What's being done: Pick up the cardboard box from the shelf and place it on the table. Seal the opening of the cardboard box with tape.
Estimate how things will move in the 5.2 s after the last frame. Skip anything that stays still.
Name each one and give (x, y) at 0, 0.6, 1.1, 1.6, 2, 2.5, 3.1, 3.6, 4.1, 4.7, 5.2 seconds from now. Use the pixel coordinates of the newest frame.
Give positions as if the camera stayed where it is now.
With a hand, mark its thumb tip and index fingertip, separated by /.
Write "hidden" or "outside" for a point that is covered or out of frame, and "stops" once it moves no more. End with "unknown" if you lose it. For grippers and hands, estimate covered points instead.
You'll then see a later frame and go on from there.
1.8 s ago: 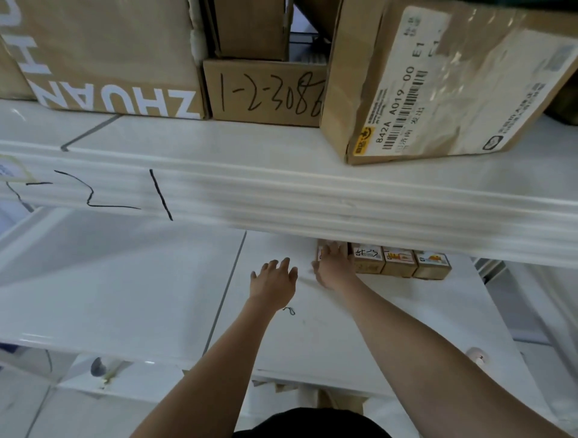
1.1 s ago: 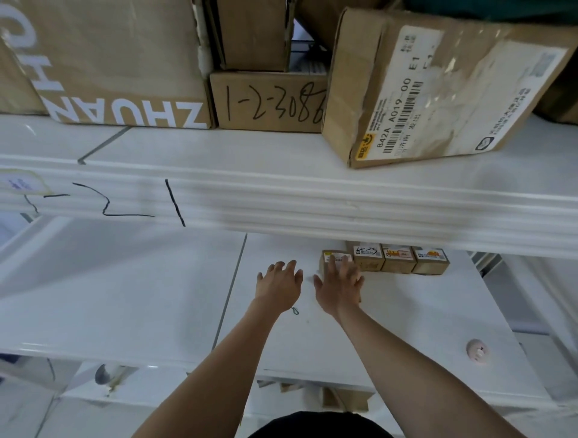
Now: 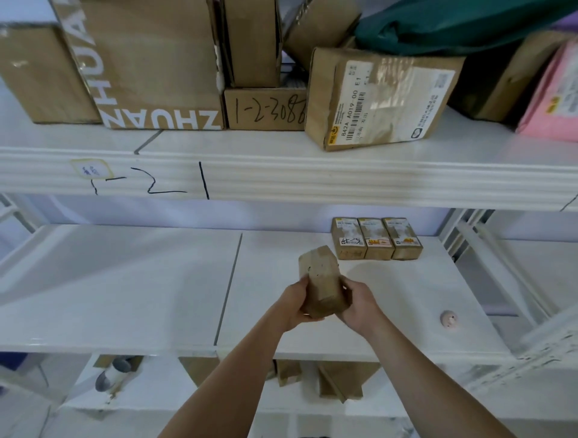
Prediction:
small brown cardboard box: (322, 281) (328, 305) (311, 313) (304, 314) stops
yellow roll of packing tape: (239, 392) (239, 392) (239, 392) (239, 392) (239, 392) (239, 392) (239, 392) (239, 392) (239, 392) (240, 407) (237, 401)
left hand: (307, 276)/(315, 289) (324, 294)/(315, 299) (312, 303)/(303, 310) (287, 321)/(293, 311) (289, 323)/(294, 302) (288, 321)/(292, 311) (212, 344)/(218, 355) (192, 369)/(196, 375) (197, 367)/(200, 374) (215, 370)/(216, 364) (223, 354)/(216, 361)
right hand: (339, 278)/(325, 278) (335, 293)/(328, 305) (313, 305)/(313, 315) (310, 304)/(312, 316) (309, 317)/(312, 308) (308, 315)/(318, 308) (254, 355)/(246, 360) (226, 364)/(235, 364) (227, 361)/(231, 364) (217, 369)/(220, 365) (218, 362)/(219, 362)

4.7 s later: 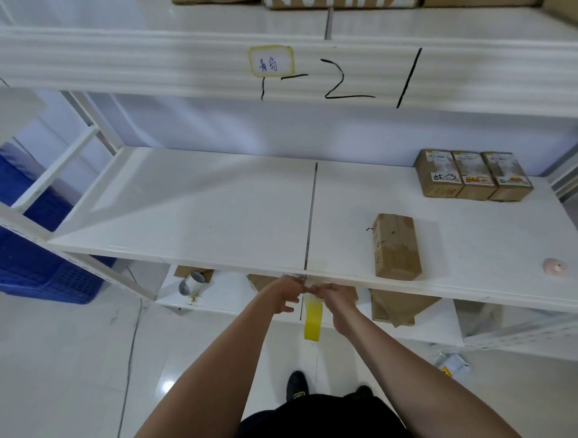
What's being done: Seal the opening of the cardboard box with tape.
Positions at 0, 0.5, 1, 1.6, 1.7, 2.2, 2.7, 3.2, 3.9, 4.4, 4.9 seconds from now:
yellow roll of packing tape: (312, 321) (311, 317) (314, 323) (322, 314) (323, 316) (302, 326) (311, 317) (303, 329) (303, 324) (313, 321) (295, 319)
left hand: (309, 291)/(305, 286) (317, 279)/(311, 284) (318, 281)/(314, 283) (318, 275)/(313, 276) (319, 276)/(313, 277) (317, 281)/(317, 282) (313, 284)/(315, 282) (315, 283)/(319, 285) (313, 283)/(317, 283) (314, 287)/(313, 286) (309, 278)/(310, 278)
right hand: (309, 290)/(312, 288) (311, 285)/(311, 285) (314, 282)/(320, 288) (312, 281)/(322, 285) (314, 282)/(322, 287) (324, 271)/(322, 287) (317, 273)/(320, 278) (319, 279)/(325, 279) (321, 264)/(321, 268) (315, 264)/(311, 270) (309, 265)/(311, 271)

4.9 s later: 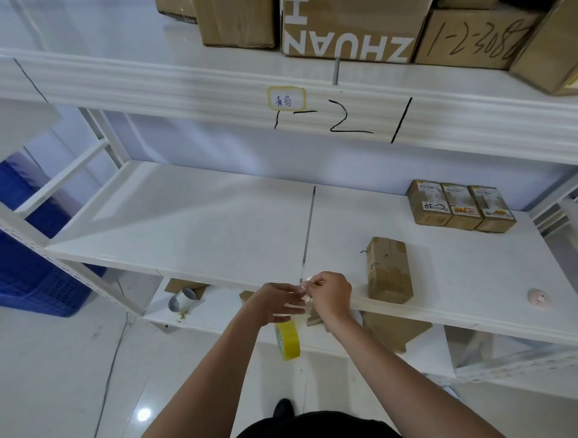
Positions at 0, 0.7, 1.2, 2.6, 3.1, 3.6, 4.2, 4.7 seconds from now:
yellow roll of packing tape: (287, 339) (304, 344) (320, 344) (274, 300) (294, 266) (290, 257) (278, 252) (294, 253)
left hand: (304, 296)/(305, 296) (318, 295)/(323, 291) (319, 289)/(320, 271) (297, 274)/(299, 275) (328, 253)/(317, 249) (322, 244)/(307, 244) (309, 241)/(291, 242) (326, 243)/(310, 244)
right hand: (305, 283)/(306, 290) (325, 269)/(333, 274) (329, 263)/(325, 272) (431, 239)/(432, 240) (449, 270)/(450, 275) (429, 272)/(429, 276) (414, 266)/(417, 270) (432, 272)/(435, 276)

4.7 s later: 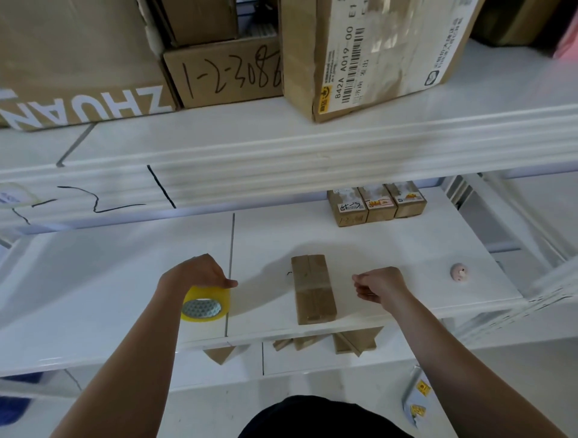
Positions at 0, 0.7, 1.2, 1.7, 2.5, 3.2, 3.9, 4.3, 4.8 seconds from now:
yellow roll of packing tape: (204, 303) (222, 308) (223, 306) (222, 307) (223, 307) (220, 304) (219, 313) stops
left hand: (237, 281)/(223, 286) (253, 286)/(237, 289) (252, 288)/(234, 290) (250, 287)/(235, 289) (253, 282)/(240, 286) (250, 279)/(234, 283) (248, 287)/(234, 293) stops
right hand: (352, 279)/(356, 283) (363, 280)/(367, 283) (360, 285)/(365, 291) (365, 277)/(367, 281) (365, 269)/(362, 267) (358, 266)/(360, 267) (362, 273)/(361, 272) (350, 275)/(354, 280) (335, 259)/(343, 275)

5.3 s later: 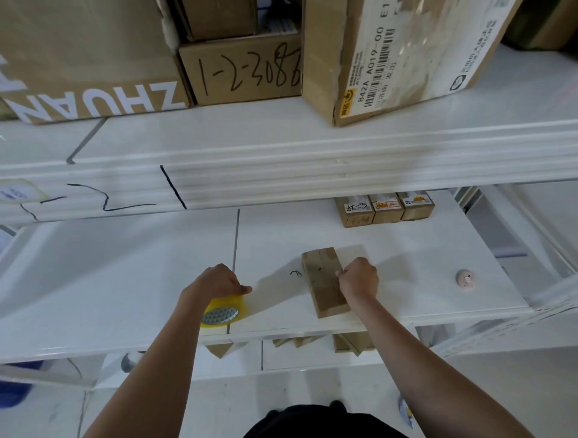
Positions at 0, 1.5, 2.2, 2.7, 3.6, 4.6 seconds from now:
small brown cardboard box: (325, 282) (320, 280) (329, 266) (328, 256) (345, 272) (346, 279)
yellow roll of packing tape: (222, 311) (215, 306) (223, 296) (240, 294) (244, 297) (246, 296)
left hand: (251, 285)/(237, 287) (245, 282)/(233, 284) (254, 270)/(244, 273) (268, 269)/(259, 272) (271, 278)/(254, 279) (274, 278)/(258, 277)
right hand: (338, 270)/(345, 275) (336, 267)/(331, 277) (347, 258)/(335, 264) (347, 255)/(333, 260) (360, 263)/(351, 267) (441, 268)/(446, 262)

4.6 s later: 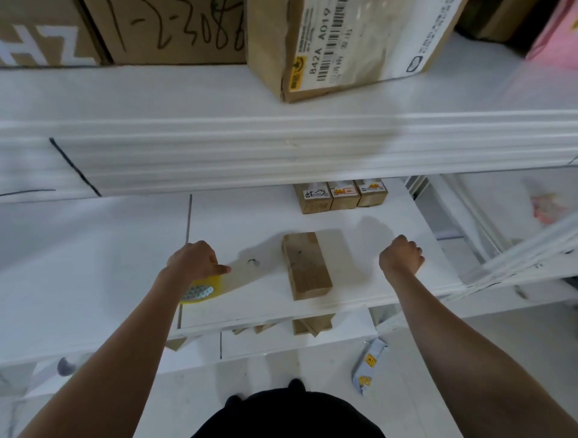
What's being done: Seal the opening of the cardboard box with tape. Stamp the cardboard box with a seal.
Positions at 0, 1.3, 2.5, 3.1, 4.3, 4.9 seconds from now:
small round pink cutter: hidden (394, 267) (292, 243) (278, 259) (271, 257) (268, 261)
left hand: (231, 268)/(214, 267) (227, 267)/(210, 268) (231, 266)/(226, 264) (222, 268)/(225, 273) (232, 262)/(215, 275) (233, 262)/(216, 275)
right hand: (392, 252)/(397, 247) (389, 268)/(403, 263) (295, 249)/(289, 244) (277, 252)/(282, 269) (263, 255)/(270, 254) (265, 261)/(267, 255)

